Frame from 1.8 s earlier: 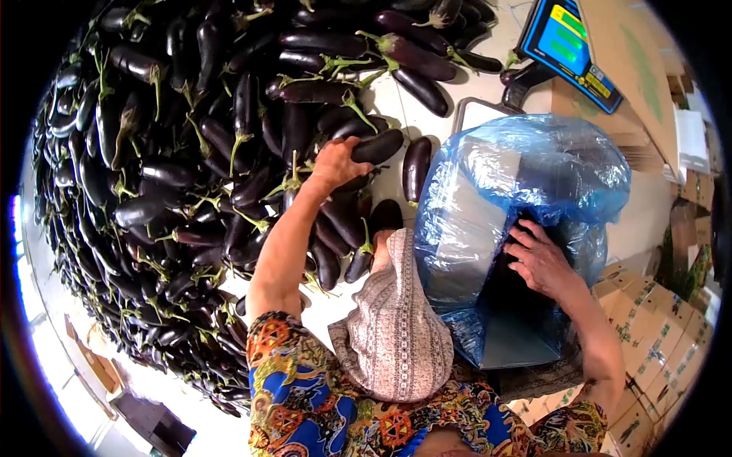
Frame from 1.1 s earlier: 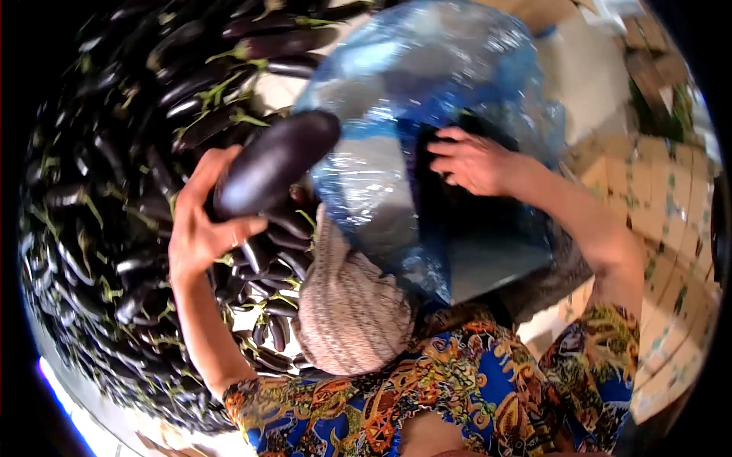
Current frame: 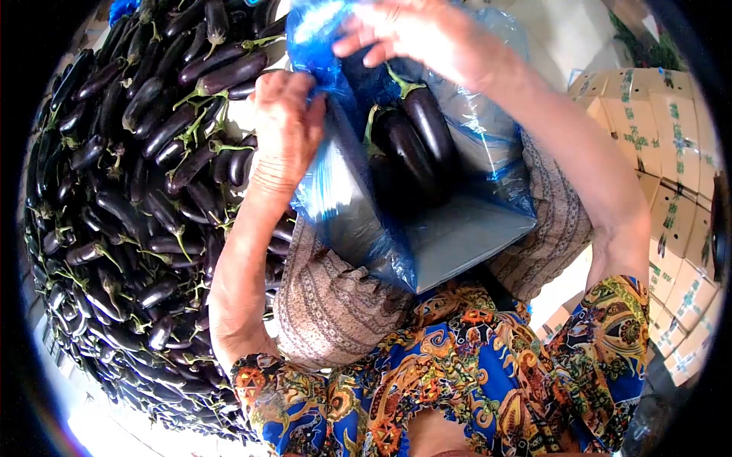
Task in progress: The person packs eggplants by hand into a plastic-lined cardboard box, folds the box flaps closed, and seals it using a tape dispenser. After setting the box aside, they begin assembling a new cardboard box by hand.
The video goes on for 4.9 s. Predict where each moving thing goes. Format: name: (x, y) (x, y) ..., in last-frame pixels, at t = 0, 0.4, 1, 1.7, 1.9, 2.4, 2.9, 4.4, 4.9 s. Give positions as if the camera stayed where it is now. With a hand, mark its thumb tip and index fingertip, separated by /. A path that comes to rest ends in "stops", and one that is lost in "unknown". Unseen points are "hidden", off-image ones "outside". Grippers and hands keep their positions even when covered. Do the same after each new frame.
blue plastic liner bag: (406, 143) (395, 133) (403, 131) (398, 128) (393, 130) (402, 137) (446, 133) (393, 117) (393, 117)
dark purple eggplant: hidden hidden hidden hidden hidden (239, 259) (239, 259) (401, 122) hidden
left hand: (319, 94)/(310, 81) (252, 120)/(251, 115) (269, 116)/(272, 112) (263, 108)/(260, 97) (215, 96)/(218, 94) (271, 90)/(273, 95) (286, 205)/(285, 197) (247, 212)/(241, 198) (214, 211)/(198, 217)
right hand: (367, 6)/(337, 29) (361, 126)/(367, 134) (376, 106)/(377, 107) (426, 13)/outside (439, 2)/(434, 1) outside/(434, 2) (499, 19)/(498, 20) (356, 131)/(379, 80) (351, 127)/(347, 86)

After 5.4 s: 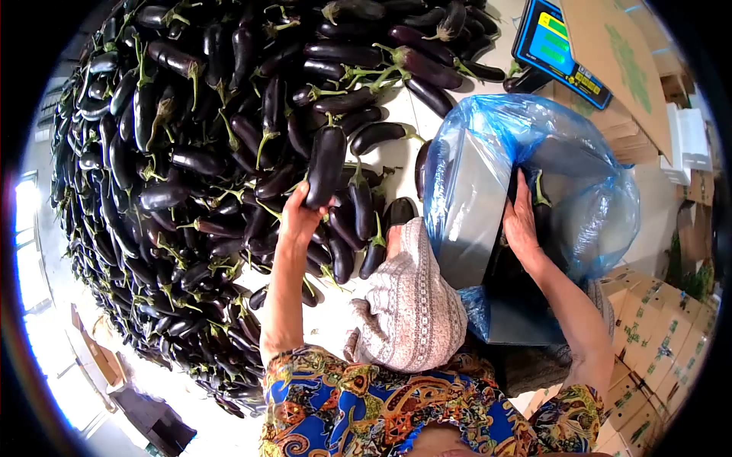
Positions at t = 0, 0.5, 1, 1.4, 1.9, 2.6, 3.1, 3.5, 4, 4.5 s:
dark purple eggplant: (326, 166) (401, 200) (432, 200) (554, 265) (557, 210) (515, 204) (510, 215) (507, 212) hidden hidden
dark purple eggplant: (341, 54) (341, 54) (341, 54) (341, 54) (341, 54) (341, 54) (340, 57) (312, 79) (543, 242) (532, 219)
left hand: (304, 183)/(319, 180) (340, 196)/(374, 187) (373, 199)/(406, 191) (505, 245)/(511, 226) (542, 273)/(545, 172) (347, 159)/(338, 140) (355, 58)/(365, 44) (331, 92)/(313, 66) (535, 252)/(567, 249) (516, 260)/(536, 249)
right hand: (502, 192)/(519, 170) (512, 206)/(518, 182) (533, 223)/(534, 196) (581, 228)/(558, 218) (557, 220)/(581, 176) (501, 211)/(512, 205) (494, 247)/(520, 212) (500, 242)/(509, 211) (571, 201)/(541, 207) (526, 221)/(549, 204)

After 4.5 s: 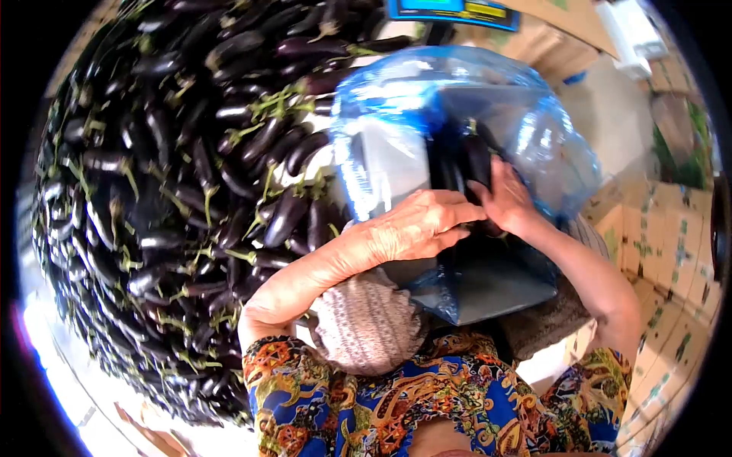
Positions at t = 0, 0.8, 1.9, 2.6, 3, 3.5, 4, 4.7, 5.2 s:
dark purple eggplant: (480, 177) (500, 199) (489, 219) (485, 214) (478, 209) (484, 208) (475, 186) (496, 184) (490, 179)
left hand: (461, 236)/(480, 216) (315, 152)/(295, 142) (479, 149)/(493, 110) (462, 150)/(465, 118) (459, 155)/(464, 118) (467, 151)/(477, 120) (451, 148)/(466, 118) (446, 172)/(479, 161) (442, 172)/(462, 152)
right hand: (473, 182)/(495, 154) (448, 179)/(450, 156) (491, 259)/(476, 226) (484, 249)/(471, 217) (476, 241)/(462, 210) (474, 236)/(460, 215) (467, 219)/(472, 165) (474, 159)/(493, 145) (468, 151)/(479, 137)

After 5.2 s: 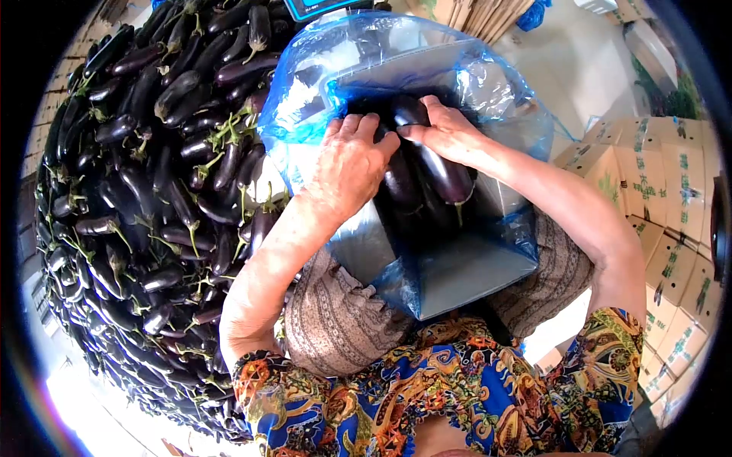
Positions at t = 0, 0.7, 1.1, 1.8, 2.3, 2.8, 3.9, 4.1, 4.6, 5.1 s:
blue plastic liner bag: (409, 154) (409, 154) (409, 154) (409, 154) (409, 154) (409, 154) (409, 154) (414, 165) (418, 199) (420, 197)
dark purple eggplant: (438, 154) (416, 161) (426, 156) (437, 157) (437, 157) (437, 157) (437, 157) (437, 157) (437, 157) hidden
left hand: (376, 162)/(391, 136) (344, 200)/(346, 181) (257, 232)/(256, 225) (281, 198)/(285, 192) (291, 212)/(295, 207) (290, 215)/(294, 210) (235, 145)/(261, 124) (281, 130)/(286, 114) (356, 264)/(352, 257) (345, 242)/(308, 196)
right hand: (403, 132)/(419, 112) (392, 144)/(405, 101) (400, 134)/(425, 100) (425, 170)/(420, 133) (424, 171)/(417, 154) (428, 151)/(428, 135) (496, 46)/(498, 34) (468, 69)/(476, 54) (502, 181)/(503, 174) (524, 177)/(527, 151)

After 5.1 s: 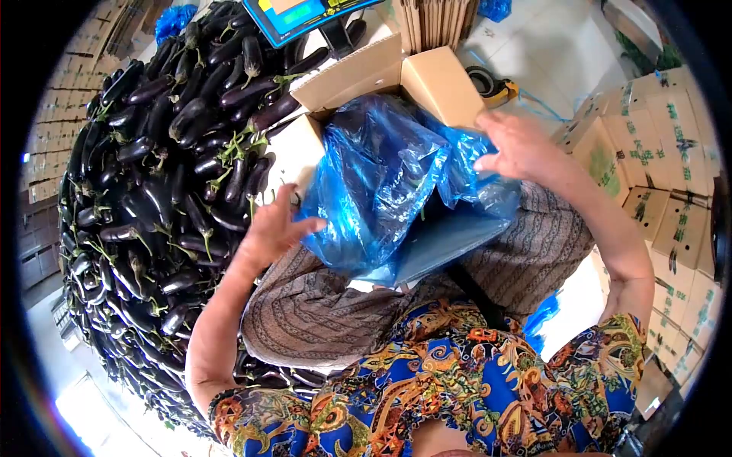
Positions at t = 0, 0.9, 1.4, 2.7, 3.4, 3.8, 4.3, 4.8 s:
blue plastic liner bag: (400, 189) (417, 197) (418, 199) (401, 182) (402, 162) (384, 155) (391, 141) (397, 157)
left hand: (321, 225)/(291, 191) (383, 287)/(372, 277) (357, 206)/(366, 201) (370, 177)/(393, 130) (336, 180)/(346, 164) (430, 180)/(440, 166) (419, 243)/(417, 239) (387, 130)/(406, 116)
right hand: (482, 148)/(482, 123) (499, 235)/(498, 237) (500, 207)/(509, 197) (443, 231)/(428, 225) (450, 160)/(443, 160) (362, 115)/(357, 113) (393, 180)/(390, 173) (424, 196)/(409, 187)

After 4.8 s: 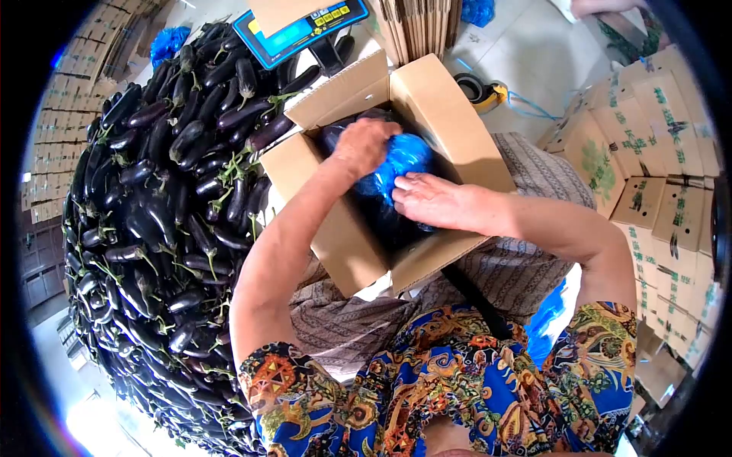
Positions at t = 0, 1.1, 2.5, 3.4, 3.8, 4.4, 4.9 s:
cardboard box: (387, 174) (387, 174) (387, 174) (393, 176) (374, 178) (362, 163) (381, 158)
blue plastic liner bag: (389, 171) (374, 174) (375, 188) (375, 188) (375, 188) (375, 188) hidden
left hand: (379, 145)/(396, 130) (365, 156)/(367, 157) (345, 155)/(362, 128) (396, 209)/(381, 130) (382, 196)/(371, 134) (293, 100)/(267, 83) (362, 98)/(345, 72)
right hand: (419, 207)/(404, 199) (372, 109)/(368, 101) (454, 267)/(434, 242) (456, 148)/(477, 99) (411, 246)/(403, 171) (423, 231)/(394, 167) (422, 211)/(396, 164)

